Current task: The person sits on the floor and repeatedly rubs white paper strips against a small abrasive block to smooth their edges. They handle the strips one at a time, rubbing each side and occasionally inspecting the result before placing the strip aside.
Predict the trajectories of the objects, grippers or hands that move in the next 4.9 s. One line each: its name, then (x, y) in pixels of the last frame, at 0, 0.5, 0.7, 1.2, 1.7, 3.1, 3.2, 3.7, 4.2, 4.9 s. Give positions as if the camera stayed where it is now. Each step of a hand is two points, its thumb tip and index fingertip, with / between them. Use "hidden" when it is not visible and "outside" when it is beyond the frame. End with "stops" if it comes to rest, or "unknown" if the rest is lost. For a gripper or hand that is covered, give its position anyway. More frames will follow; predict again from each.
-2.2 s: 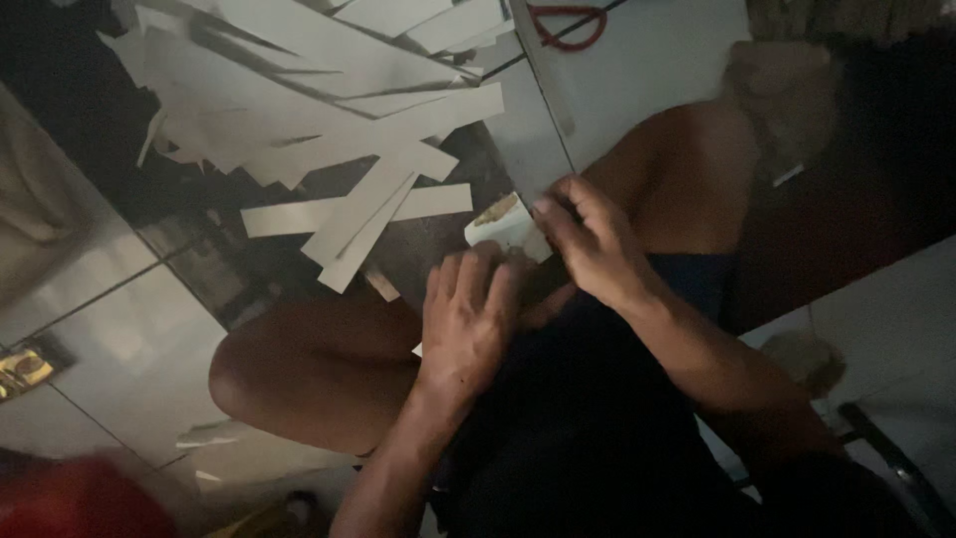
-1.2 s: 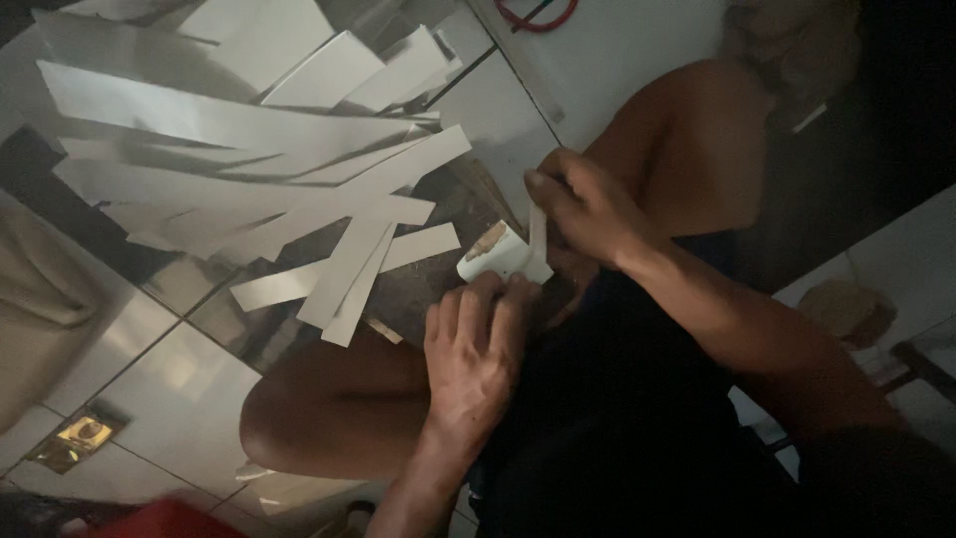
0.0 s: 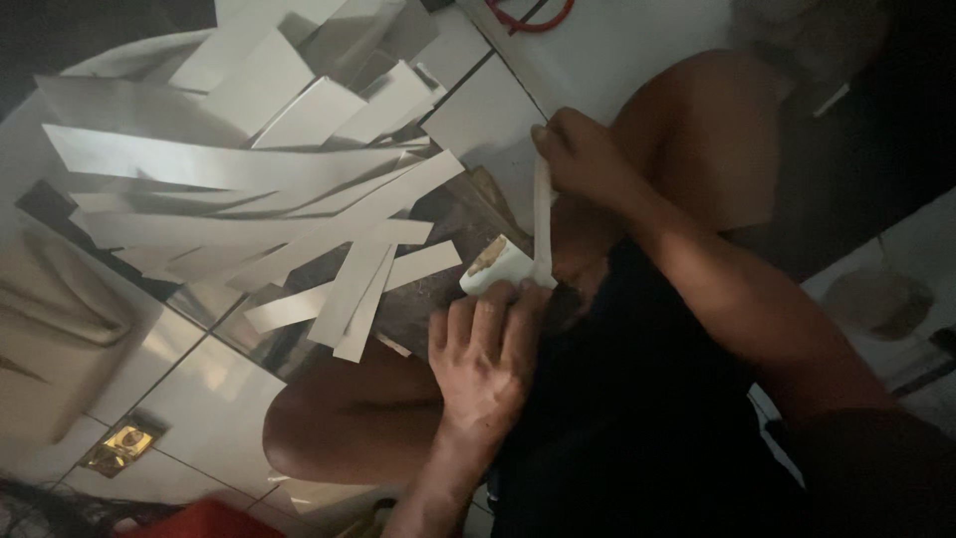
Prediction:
white paper strip: (542, 212) (605, 181) (661, 303) (514, 326) (416, 374) (517, 288) (514, 285) (521, 274) (526, 257) (527, 245)
left hand: (537, 299)/(530, 281) (538, 315)/(536, 289) (553, 339)/(548, 302) (509, 344)/(496, 304) (515, 324)/(509, 299) (530, 338)/(506, 304) (524, 335)/(504, 301) (505, 324)/(509, 295) stops
right hand: (534, 128)/(548, 142) (679, 57)/(675, 60) (784, 310)/(777, 279) (566, 297)/(550, 283) (560, 284)/(528, 272) (517, 235)/(522, 242) (516, 235)/(520, 240) (522, 218)/(526, 232) (517, 203)/(523, 212) (514, 185)/(527, 194)

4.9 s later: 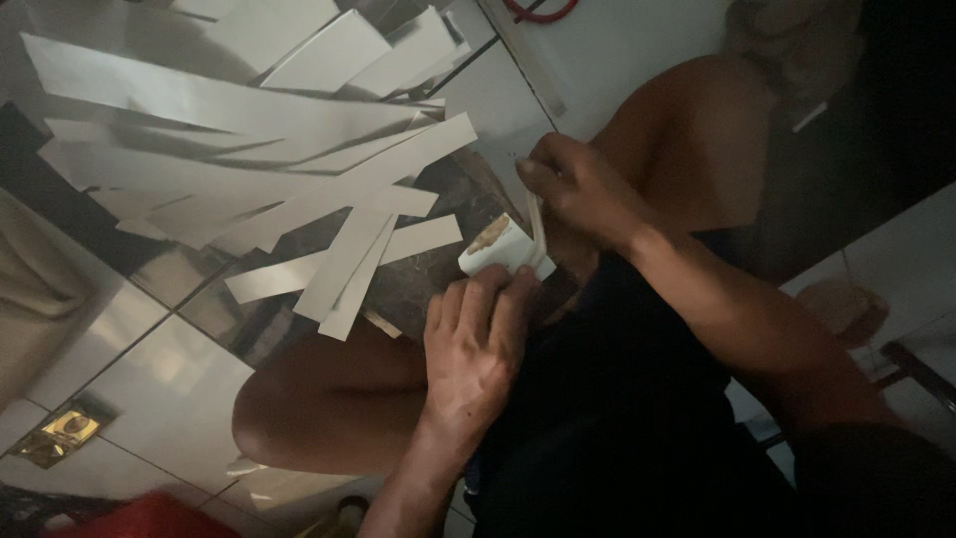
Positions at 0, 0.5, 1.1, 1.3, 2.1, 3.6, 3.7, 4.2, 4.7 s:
white paper strip: (536, 227) (535, 217) (538, 215) (534, 216) (655, 19) hidden hidden hidden hidden
white paper strip: hidden hidden hidden hidden hidden (526, 306) (522, 351) (495, 336) (432, 367)
left hand: (518, 298)/(524, 268) (521, 296)/(526, 269) (522, 295)/(533, 266) (527, 294)/(538, 268) (522, 307)/(535, 289) (505, 377)/(504, 349) (503, 383)/(505, 354) (481, 363)/(481, 325) (560, 334)/(535, 303)
right hand: (523, 168)/(533, 180) (516, 152)/(528, 162) (514, 141)/(529, 148) (515, 140)/(530, 152) (700, 36)/(702, 21) (556, 266)/(535, 220) (549, 265)/(529, 226) (575, 278)/(563, 251) (572, 279)/(556, 258)

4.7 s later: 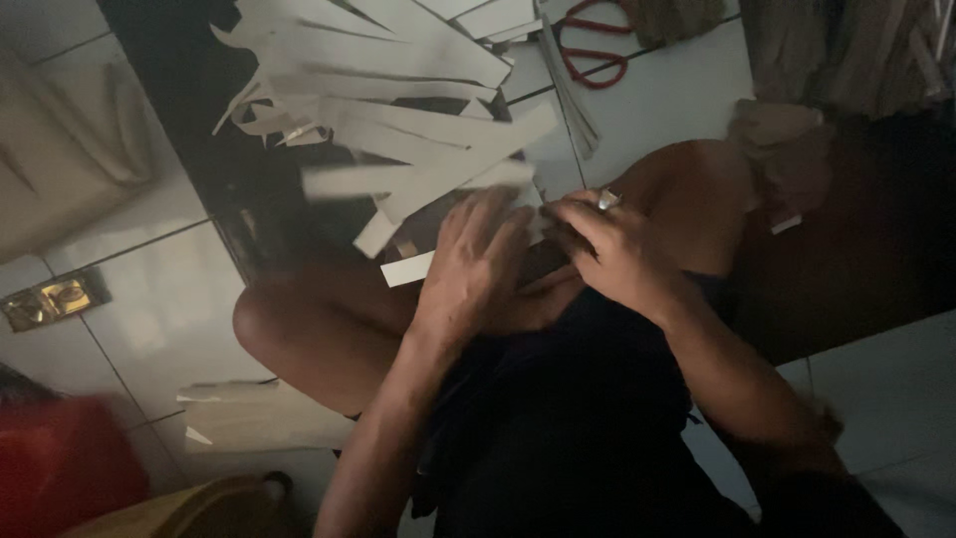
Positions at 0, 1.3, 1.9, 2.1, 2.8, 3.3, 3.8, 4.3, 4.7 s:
white paper strip: (418, 269) (427, 302) (529, 223) (531, 220) (546, 212) (549, 207) (552, 206) (548, 205) (608, 167)
left hand: (540, 261)/(527, 213) (541, 254)/(533, 211) (516, 255)/(527, 216) (518, 253)/(527, 214) (525, 246)/(528, 215) (520, 251)/(531, 218) (533, 243)/(533, 221) stops
right hand: (558, 232)/(549, 206) (552, 198)/(550, 194) (549, 188)/(546, 196) (550, 184)/(545, 191) (556, 169)/(554, 188) (560, 158)/(560, 177) (560, 154)/(562, 172) (558, 142)/(561, 163) (682, 103)/(684, 99)

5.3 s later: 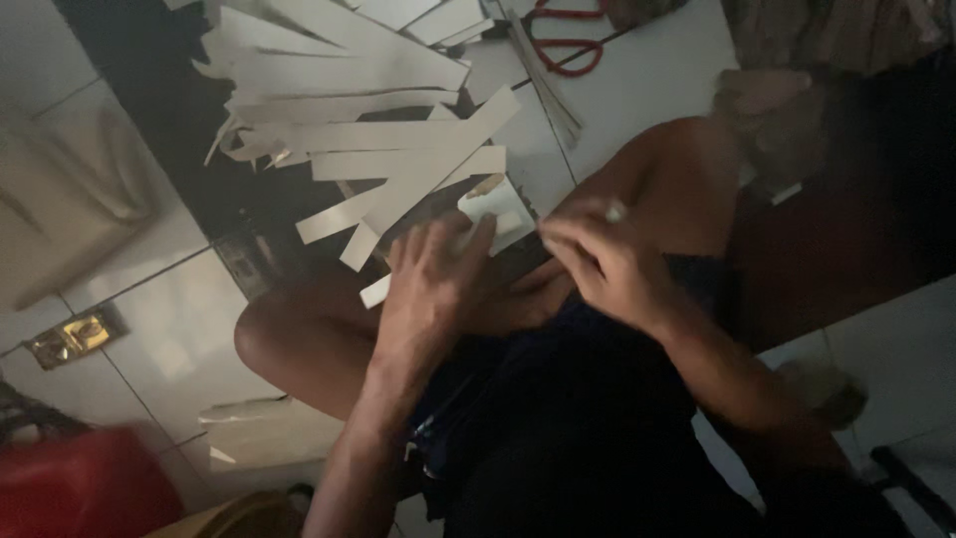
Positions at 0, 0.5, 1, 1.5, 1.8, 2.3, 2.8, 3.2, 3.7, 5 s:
white paper strip: (385, 287) (386, 276) (377, 276) (400, 299) (499, 214) (509, 209) (516, 199) (517, 196) (518, 193) (523, 190)
left hand: (475, 270)/(488, 217) (485, 248)/(487, 216) (490, 278)/(487, 226) (516, 250)/(496, 202) (503, 261)/(489, 210) (481, 248)/(491, 210) (483, 243)/(493, 209) (485, 241)/(494, 210) (484, 239)/(495, 212) (498, 257)/(510, 226)
right hand: (549, 244)/(544, 225) (535, 224)/(508, 207) (523, 215)/(510, 212) (511, 191)/(512, 197) (513, 179)/(513, 191) (519, 174)/(517, 189) (522, 165)/(525, 179) (521, 155)/(529, 171) (521, 150)/(530, 167) (535, 130)/(542, 144)

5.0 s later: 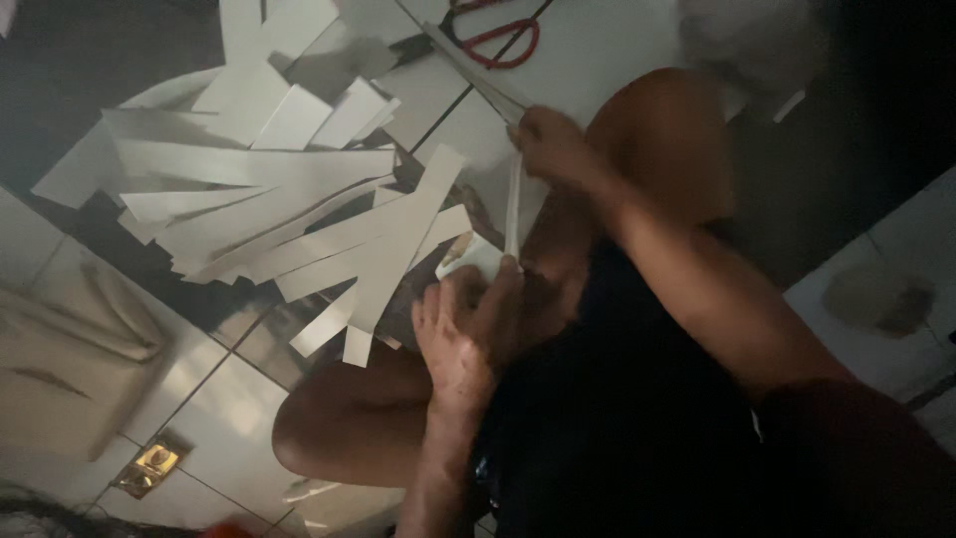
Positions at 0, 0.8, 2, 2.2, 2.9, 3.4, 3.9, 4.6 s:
white paper strip: (514, 202) (518, 88) hidden hidden hidden hidden hidden hidden
white paper strip: (406, 239) (449, 238) (425, 352) (423, 354) (446, 372) (511, 254) (522, 237) (521, 213)
left hand: (511, 291)/(513, 262) (460, 290)/(428, 258) (506, 299)/(494, 269) (505, 299)/(498, 268) (534, 297)/(498, 260) (498, 305)/(491, 269) stops
right hand: (506, 125)/(518, 134) (561, 111)/(559, 93) (541, 250)/(515, 236) (542, 248)/(520, 243) (503, 227)/(509, 223) (508, 211)/(504, 212) (513, 183)/(525, 189) (505, 149)/(520, 160)

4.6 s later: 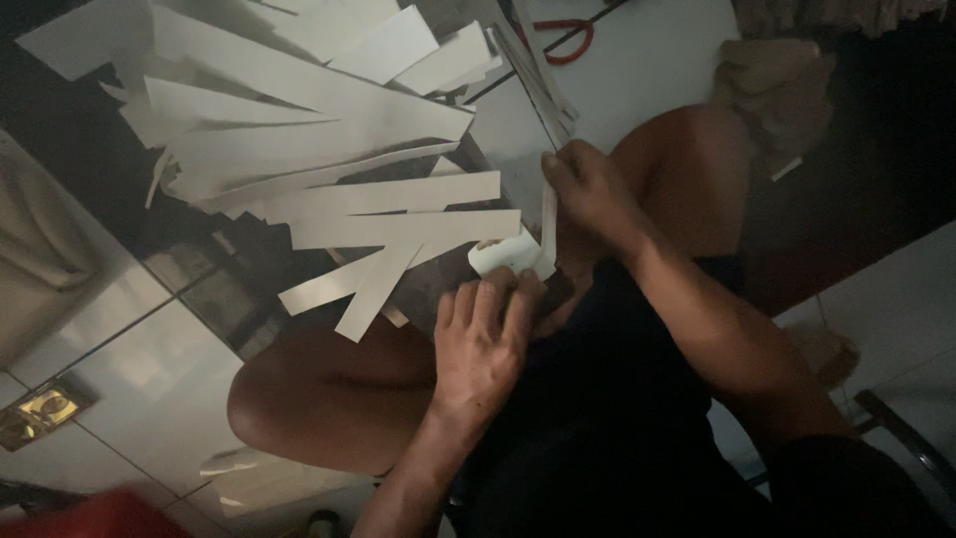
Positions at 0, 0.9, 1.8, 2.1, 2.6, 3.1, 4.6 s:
white paper strip: (548, 224) (609, 188) (417, 346) (414, 346) (410, 352) (433, 388) (534, 269)
left hand: (518, 305)/(526, 272) (543, 308)/(543, 277) (520, 311)/(521, 277) (525, 307)/(523, 282) (526, 339)/(525, 290) (555, 317)/(528, 279) (515, 321)/(523, 286)
right hand: (544, 157)/(552, 171) (681, 85)/(675, 80) (563, 279)/(544, 260) (576, 274)/(545, 262) (558, 280)/(555, 279) (540, 241)/(539, 235) (538, 219)/(540, 238)

